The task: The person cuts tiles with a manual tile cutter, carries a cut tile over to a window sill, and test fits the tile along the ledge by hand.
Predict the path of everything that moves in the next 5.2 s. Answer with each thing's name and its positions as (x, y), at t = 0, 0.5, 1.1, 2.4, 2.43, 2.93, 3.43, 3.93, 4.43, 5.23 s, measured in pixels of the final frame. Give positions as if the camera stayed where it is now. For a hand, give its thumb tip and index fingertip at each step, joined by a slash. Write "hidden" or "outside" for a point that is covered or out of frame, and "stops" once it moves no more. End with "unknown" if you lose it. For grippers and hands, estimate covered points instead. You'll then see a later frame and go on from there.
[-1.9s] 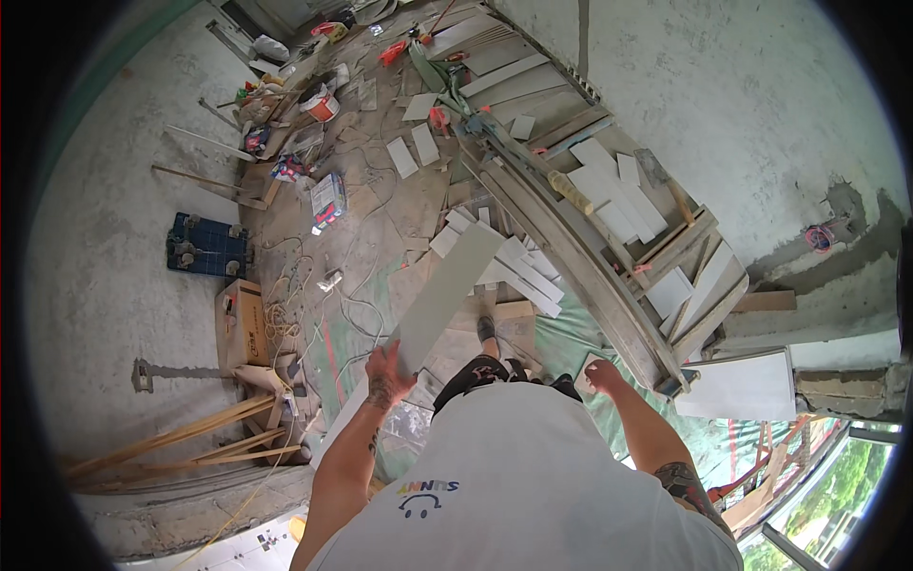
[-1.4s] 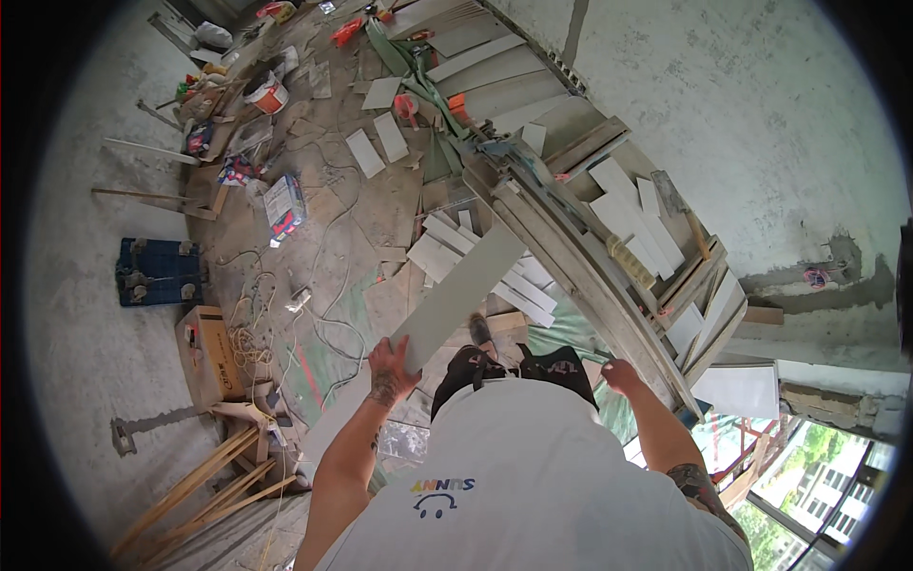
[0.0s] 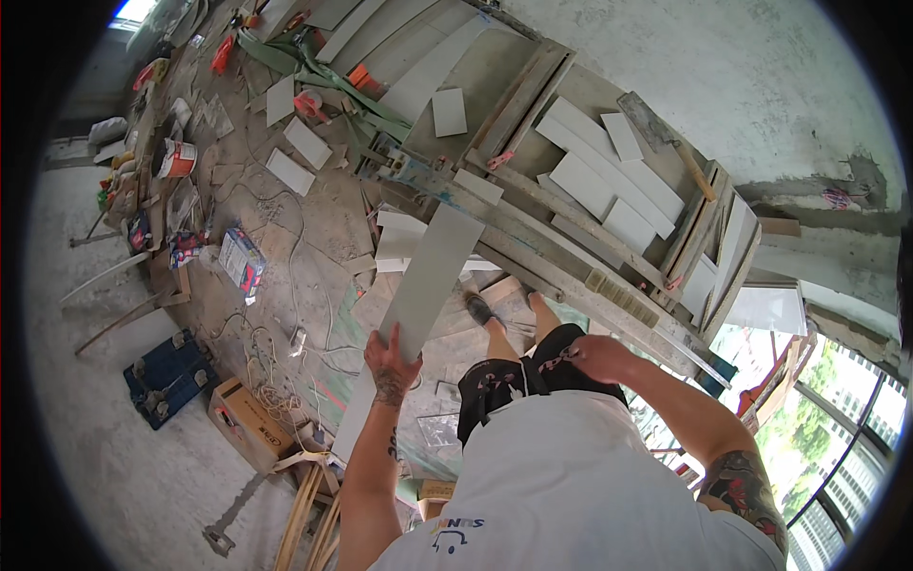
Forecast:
long white tile strip: (408, 314) (411, 300) (412, 305) (414, 298) stops
manual tile cutter lever handle: (539, 243) (539, 243) (539, 243) (539, 243) (539, 243) (539, 243) (524, 234) (578, 252) (579, 252) (586, 270)
left hand: (414, 354)/(397, 323) (411, 350)/(393, 314) (414, 348)/(396, 314) (412, 348)/(403, 308) stops
right hand: (577, 359)/(578, 354) (544, 206)/(544, 207) (491, 205)/(506, 214) (517, 213)/(525, 219) (525, 212)/(531, 218) (601, 298)/(602, 268) (621, 315)/(622, 265) (688, 356)/(692, 321) (683, 356)/(687, 324) (677, 354)/(680, 326)

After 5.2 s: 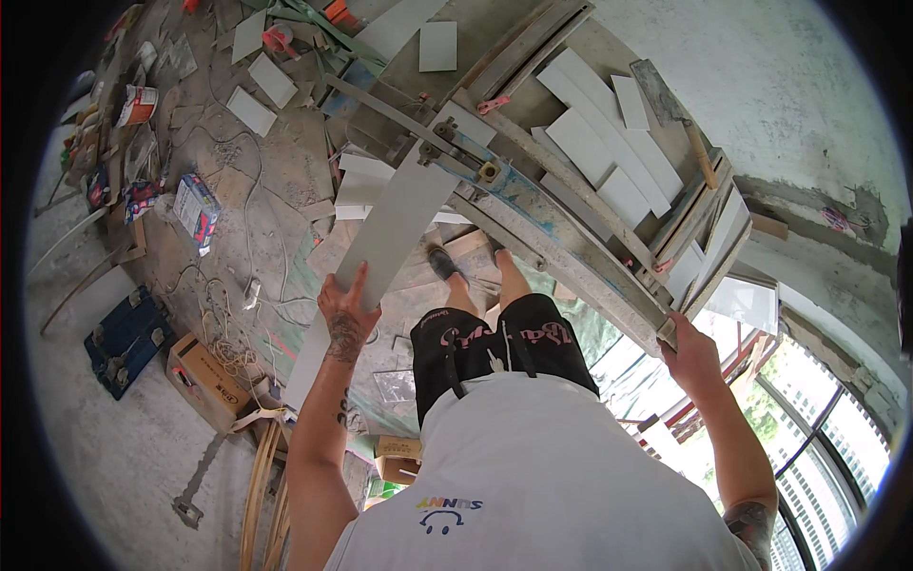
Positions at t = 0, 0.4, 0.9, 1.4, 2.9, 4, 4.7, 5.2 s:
manual tile cutter lever handle: (579, 243) (591, 254) (584, 238) (577, 232) (559, 197) (542, 184) (543, 179) (525, 175)
right hand: (664, 346)/(671, 317) (666, 349)/(674, 324) (669, 350)/(677, 322) (674, 353)/(682, 321) (647, 318)/(655, 288) (623, 299)/(632, 266) (615, 293)/(627, 260) (603, 281)/(618, 253)

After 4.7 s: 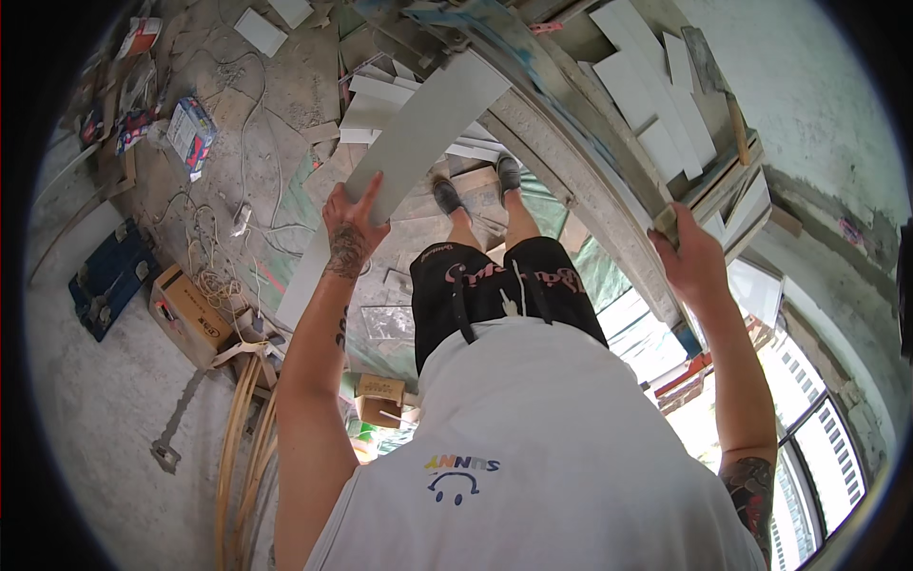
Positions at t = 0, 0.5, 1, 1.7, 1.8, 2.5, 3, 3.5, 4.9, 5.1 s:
long white tile strip: (385, 171) (390, 170) (399, 169) (390, 171) (387, 178) (356, 215) (333, 209) (410, 262) (663, 453) (630, 455)
manual tile cutter lever handle: (591, 108) (573, 101) (573, 91) (595, 131) stops
left hand: (381, 223)/(380, 173) (385, 226)/(382, 179) (395, 223)/(388, 178) (390, 236)/(380, 186) (386, 242)/(376, 189) (351, 274)/(347, 224) (342, 286)/(315, 254) (427, 303)/(364, 278) (633, 469)/(632, 458) (609, 464)/(604, 457)
right hand: (654, 238)/(668, 206) (644, 223)/(661, 197) (639, 214)/(657, 197) (527, 203)/(532, 166) (488, 174)/(493, 140) (453, 156)/(476, 117) (361, 278)/(364, 233) (414, 358)/(412, 317) (635, 493)/(656, 494) (566, 476)/(595, 485)

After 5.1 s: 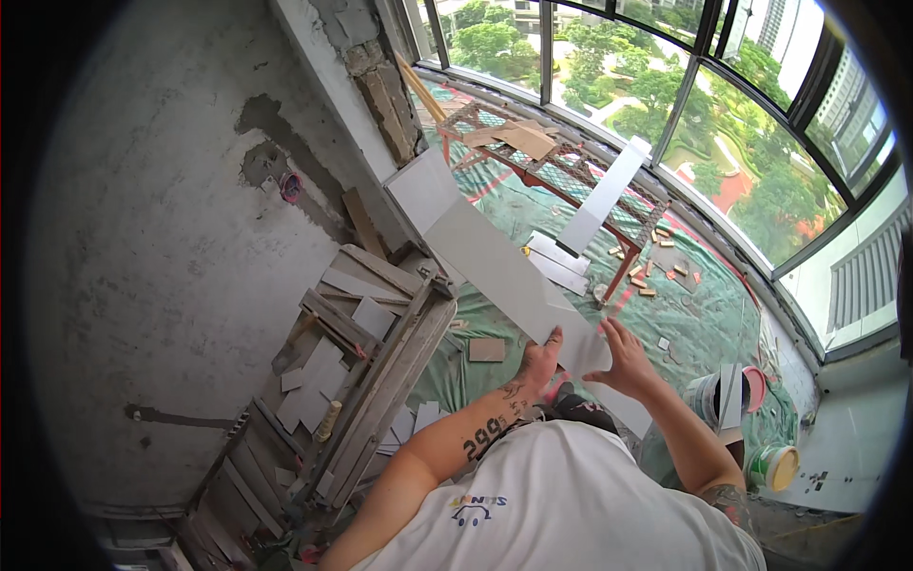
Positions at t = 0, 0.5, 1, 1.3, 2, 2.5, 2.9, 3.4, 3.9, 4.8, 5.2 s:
long white tile strip: (541, 308) (639, 311) (687, 302) (699, 323) (722, 334) (735, 331) (759, 314) (778, 276) (766, 221) (737, 160) (714, 133)
left hand: (560, 330)/(565, 329) (644, 319)/(650, 328) (693, 308)/(689, 321) (642, 307)/(633, 307) (573, 283)/(567, 286) (622, 276)/(612, 277) (698, 243)/(691, 245) (697, 213)/(691, 216) (704, 208)/(693, 205) (665, 137)/(661, 141) (643, 129)/(639, 133)
right hand: (589, 377)/(606, 320) (648, 371)/(669, 328) (693, 351)/(703, 319) (701, 353)/(706, 332) (722, 362)/(727, 362) (738, 339)/(738, 341) (763, 321)/(763, 323) (784, 288)/(785, 290) (775, 229)/(770, 231) (746, 167)/(740, 168) (727, 135)/(722, 136)

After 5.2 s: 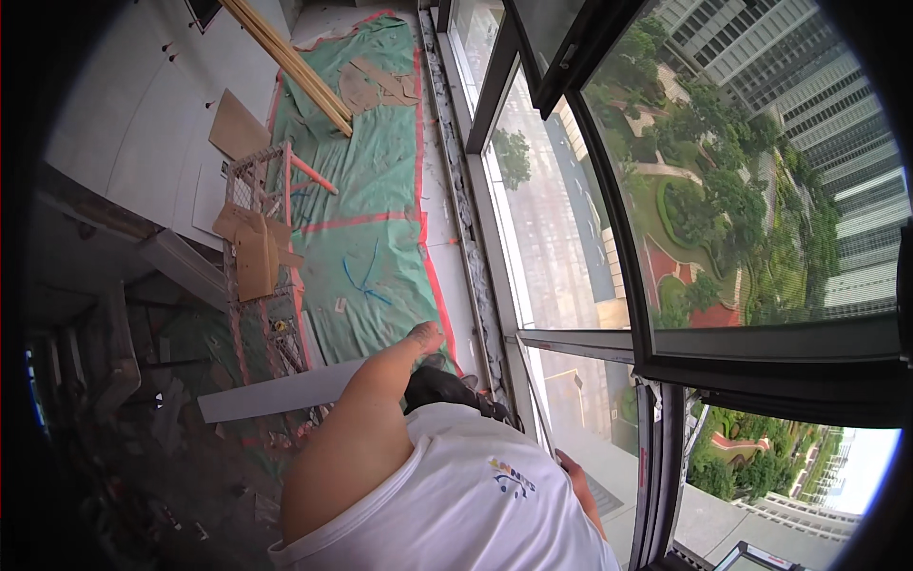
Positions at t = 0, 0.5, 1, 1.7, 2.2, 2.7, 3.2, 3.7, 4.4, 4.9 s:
long white tile strip: (548, 441) (531, 384) (496, 280) (464, 168) (456, 92) (421, 10) outside outside outside (415, 12)
left hand: (442, 338)/(437, 336) (440, 316)/(434, 314) (410, 234)/(408, 236) (356, 122)/(355, 124) (357, 75)/(355, 80) outside/(396, 9) outside outside outside (411, 1)/(412, 5)
right hand: (551, 470)/(558, 452) (546, 426)/(546, 411) (520, 351)/(524, 343) (463, 177)/(470, 180) (453, 96)/(461, 100) (416, 12)/(427, 12) outside outside outside/(410, 1) (427, 24)/(423, 30)

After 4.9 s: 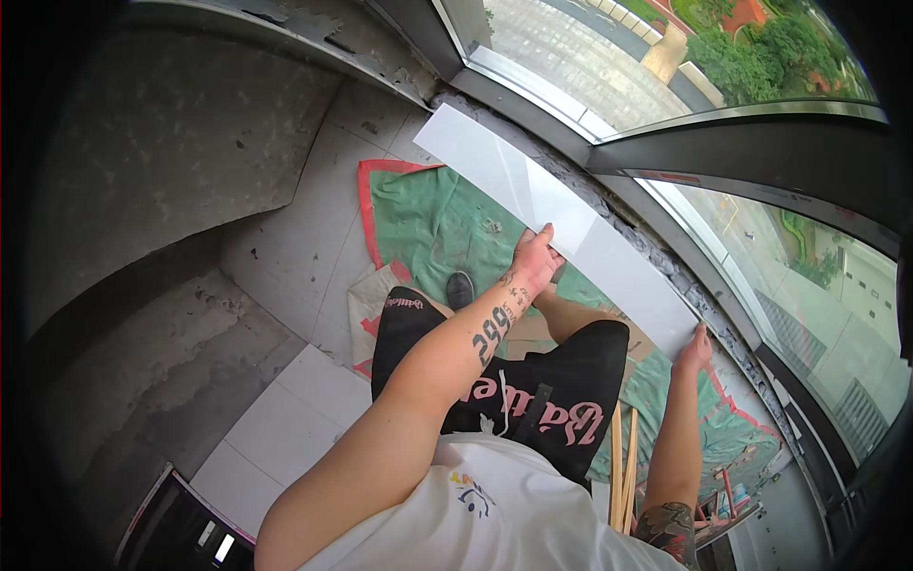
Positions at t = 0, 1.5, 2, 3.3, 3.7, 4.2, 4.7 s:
long white tile strip: (573, 230) (531, 152) (530, 150) (534, 154) stops
left hand: (547, 226)/(550, 220) (512, 152)/(516, 157) (510, 150)/(515, 155) (510, 153)/(512, 160) (507, 152)/(508, 159) stops
right hand: (701, 322)/(691, 325) (634, 208)/(629, 214) (632, 207)/(628, 212) (628, 210)/(626, 209) (624, 213)/(623, 211) (620, 210)/(621, 211) (615, 212)/(617, 219)

